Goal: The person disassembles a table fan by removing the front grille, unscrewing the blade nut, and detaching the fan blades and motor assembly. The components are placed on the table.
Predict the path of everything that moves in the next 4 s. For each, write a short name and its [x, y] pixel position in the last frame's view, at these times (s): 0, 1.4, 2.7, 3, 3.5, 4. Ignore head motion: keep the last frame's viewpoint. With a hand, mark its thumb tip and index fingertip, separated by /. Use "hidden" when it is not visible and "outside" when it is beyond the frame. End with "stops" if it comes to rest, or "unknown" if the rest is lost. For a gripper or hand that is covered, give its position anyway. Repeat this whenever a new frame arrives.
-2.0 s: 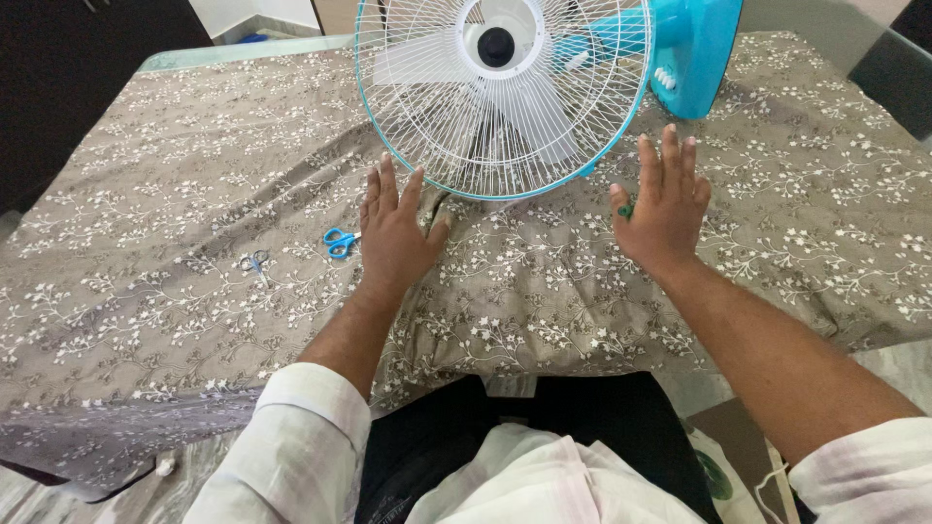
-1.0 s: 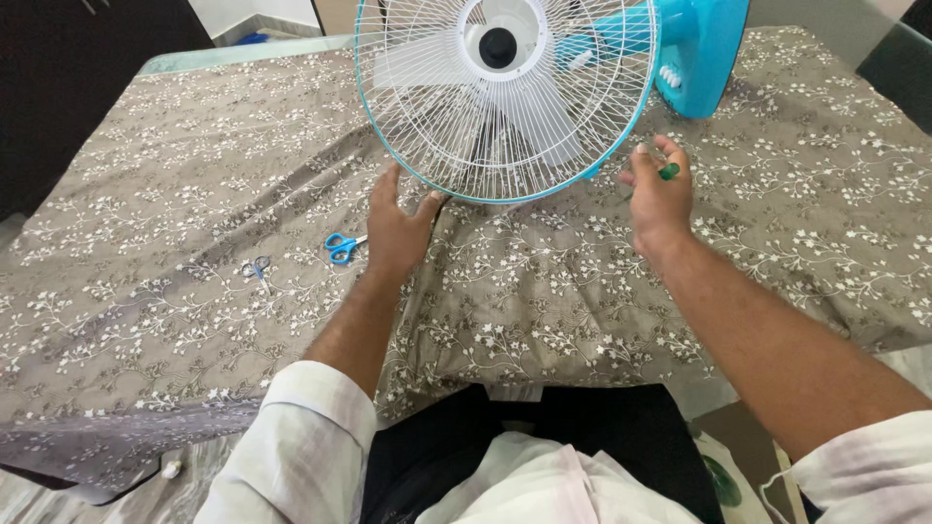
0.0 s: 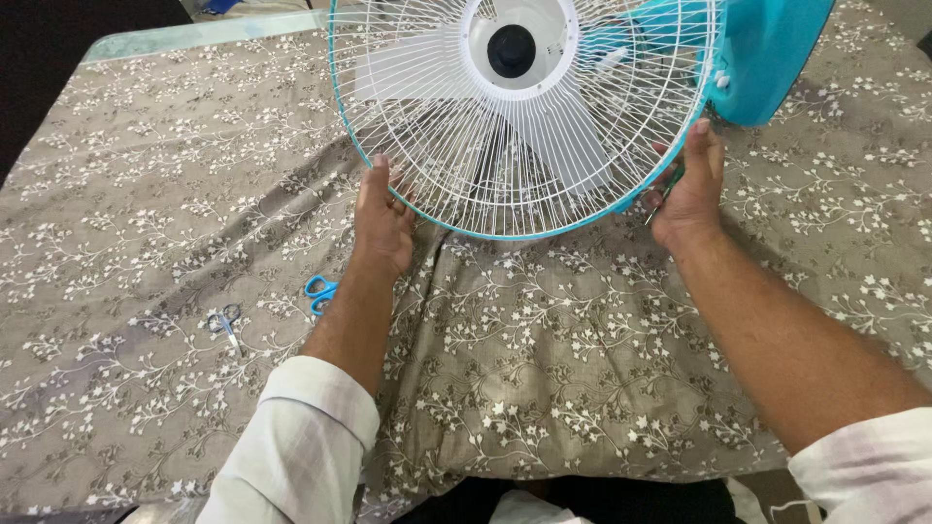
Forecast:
white front grille with turquoise rim: [520, 41] [549, 99] [551, 162] [513, 173] [575, 95] [714, 91]
turquoise fan body with rear guard: [604, 44] [646, 81] [633, 96] stops
green screwdriver: [666, 189] hidden [728, 233] [715, 227] [690, 217] hidden
left hand: [384, 162]/[381, 166] [384, 214]/[391, 200] [330, 253]/[360, 238] [301, 287]/[351, 252] [51, 297]/[167, 270] [165, 191]/[259, 142]
right hand: [706, 125]/[689, 126] [730, 169]/[712, 129] [765, 182]/[738, 172] [766, 170]/[742, 145] [815, 144]/[691, 126] outside/[792, 73]

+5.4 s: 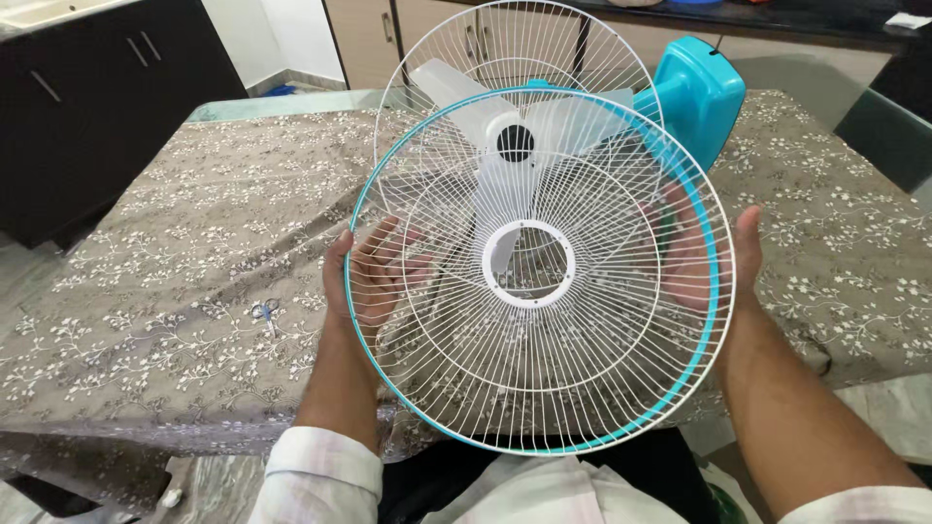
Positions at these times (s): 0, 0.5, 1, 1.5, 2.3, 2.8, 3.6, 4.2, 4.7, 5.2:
white front grille with turquoise rim: [530, 265] [509, 218] [498, 178] [391, 185] [259, 210] [290, 207] [297, 211] stops
green screwdriver: [666, 229] [645, 245] [634, 237] [529, 233] [506, 286] [494, 296] [437, 315] [322, 331] [333, 322] [320, 329]
left hand: [346, 231]/[395, 220] [316, 223]/[364, 206] [345, 290]/[392, 261] [295, 318]/[300, 286] [242, 275]/[252, 277] [284, 249]/[292, 265] [419, 326]/[410, 295] [309, 343]/[315, 316] [322, 325]/[328, 299] [419, 193]/[397, 190]
right hand: [763, 207]/[661, 184] [690, 241]/[635, 205] [667, 232]/[636, 192] [540, 226]/[522, 188] [497, 254]/[483, 259] [484, 262]/[473, 269] [449, 296]/[437, 304] [470, 291]/[459, 291] [508, 264]/[505, 265] [690, 154]/[711, 162]

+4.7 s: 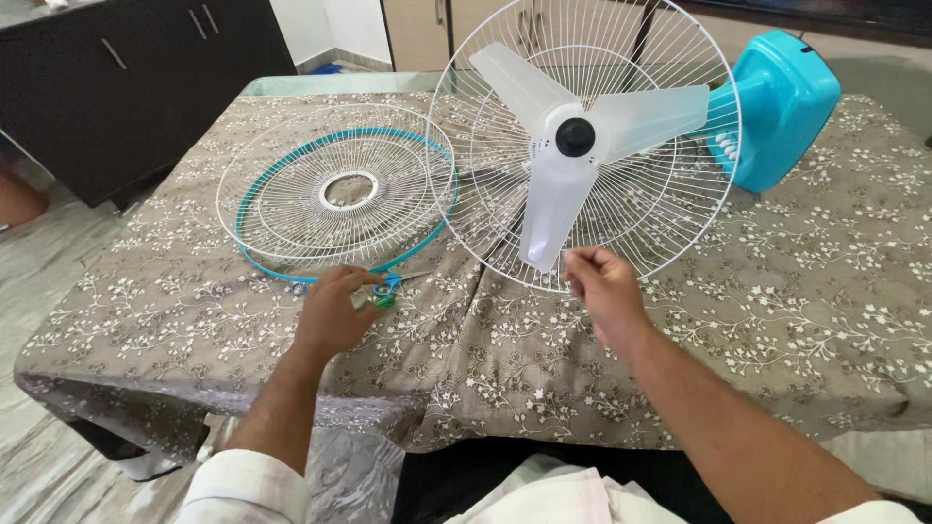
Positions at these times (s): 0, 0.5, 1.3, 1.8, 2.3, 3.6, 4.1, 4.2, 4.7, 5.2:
turquoise fan body with rear guard: [651, 125] [651, 125] [703, 93] [683, 157] [691, 176] stops
black blade nut: [575, 137] [575, 137] [575, 137] [575, 137] [575, 137] [597, 199] stops
translucent three-blade propeller: [572, 141] [572, 141] [572, 141] [572, 141] [572, 141] [595, 199] stops
left hand: [373, 305]/[381, 281] [479, 178]/[456, 174] [479, 157]/[496, 169] [460, 216]/[473, 226] [466, 237]/[454, 239] [664, 301]/[561, 230] [612, 305]/[553, 209] [601, 305]/[552, 205] [631, 306]/[558, 217] [665, 305]/[571, 239]
right hand: [569, 260]/[565, 260] [788, 154]/[810, 165] [799, 117]/[770, 126] [784, 200]/[753, 206] [766, 228]/[766, 224] [577, 202]/[621, 192] [583, 208]/[619, 185] [584, 210]/[619, 184] [588, 211]/[614, 191] [586, 201]/[618, 200]

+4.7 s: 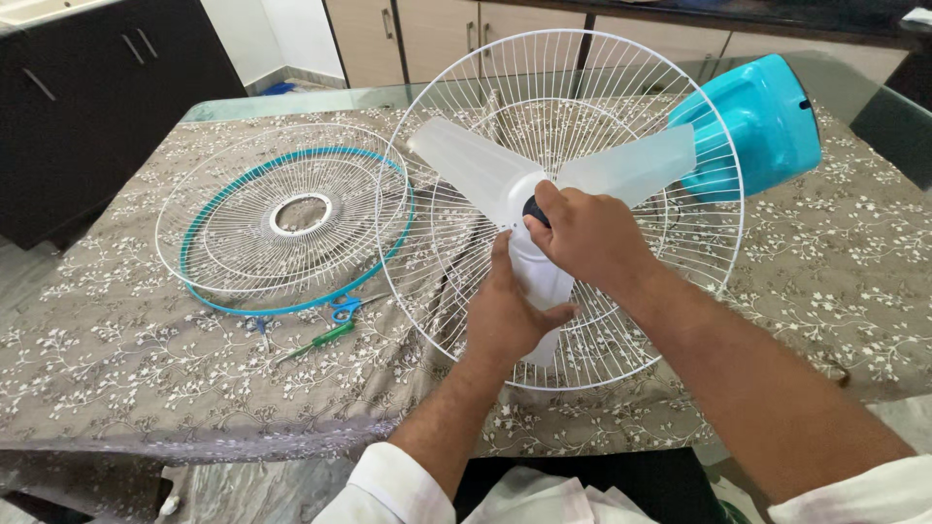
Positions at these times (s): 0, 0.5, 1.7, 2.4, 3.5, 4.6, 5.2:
left hand: [576, 315]/[500, 233] [608, 312]/[515, 254] [542, 329]/[519, 281] [548, 333]/[528, 283] [546, 274]/[505, 203] [548, 277]/[506, 216] [545, 289]/[511, 229]
right hand: [527, 226]/[549, 204] [524, 216]/[554, 213] [539, 231]/[539, 197] [536, 236]/[546, 202] [548, 234]/[531, 200] [541, 235]/[534, 203] [538, 230]/[547, 201]

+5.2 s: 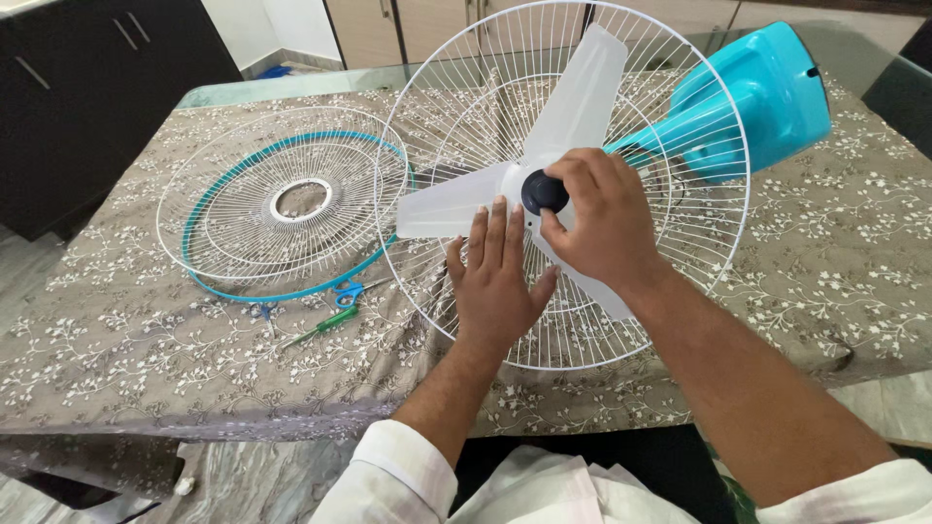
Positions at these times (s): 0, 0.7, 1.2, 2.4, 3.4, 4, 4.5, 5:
left hand: [550, 270]/[515, 209] [581, 309]/[566, 263] [558, 295]/[542, 246] stops
right hand: [543, 210]/[553, 180] [535, 217]/[568, 205] [553, 216]/[559, 186] [530, 217]/[555, 165] [536, 217]/[559, 164] [535, 216]/[558, 184] [532, 212]/[548, 162] [528, 216]/[570, 180]

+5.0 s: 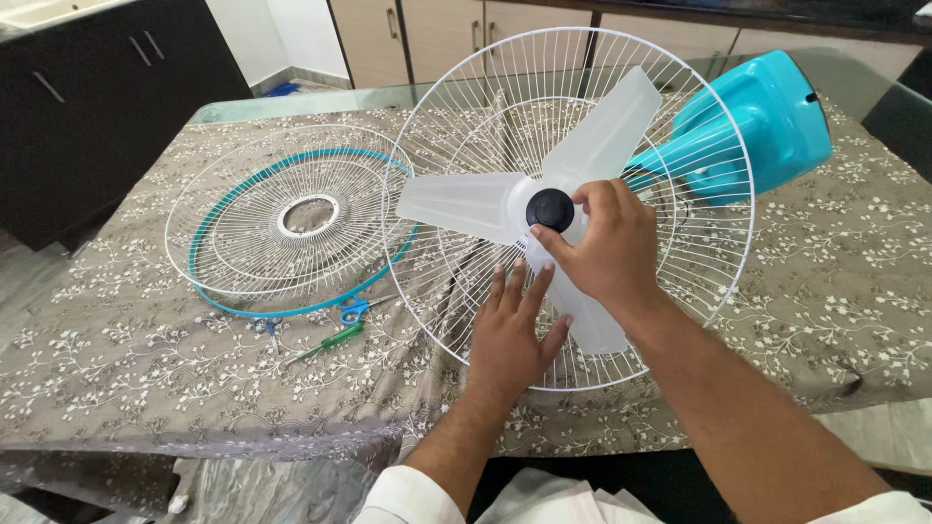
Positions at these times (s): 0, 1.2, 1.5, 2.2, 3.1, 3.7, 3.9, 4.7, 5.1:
black blade nut: [550, 211] [550, 210] [550, 212] [583, 190] [465, 265] [349, 248] [352, 239] [335, 231] [335, 231]
left hand: [568, 320]/[547, 264] [568, 320]/[545, 266] [568, 319]/[545, 266] [568, 319]/[548, 263] [476, 281]/[472, 269] [343, 250]/[329, 232] [364, 241]/[349, 227] [542, 223]/[540, 221] [549, 214]/[549, 215]
right hand: [535, 236]/[577, 202] [542, 242]/[556, 183] [553, 241]/[552, 193] [577, 211]/[590, 200] [501, 323]/[517, 276] [489, 388]/[480, 347] [490, 385]/[481, 344] [574, 220]/[572, 230] [568, 210]/[558, 222]

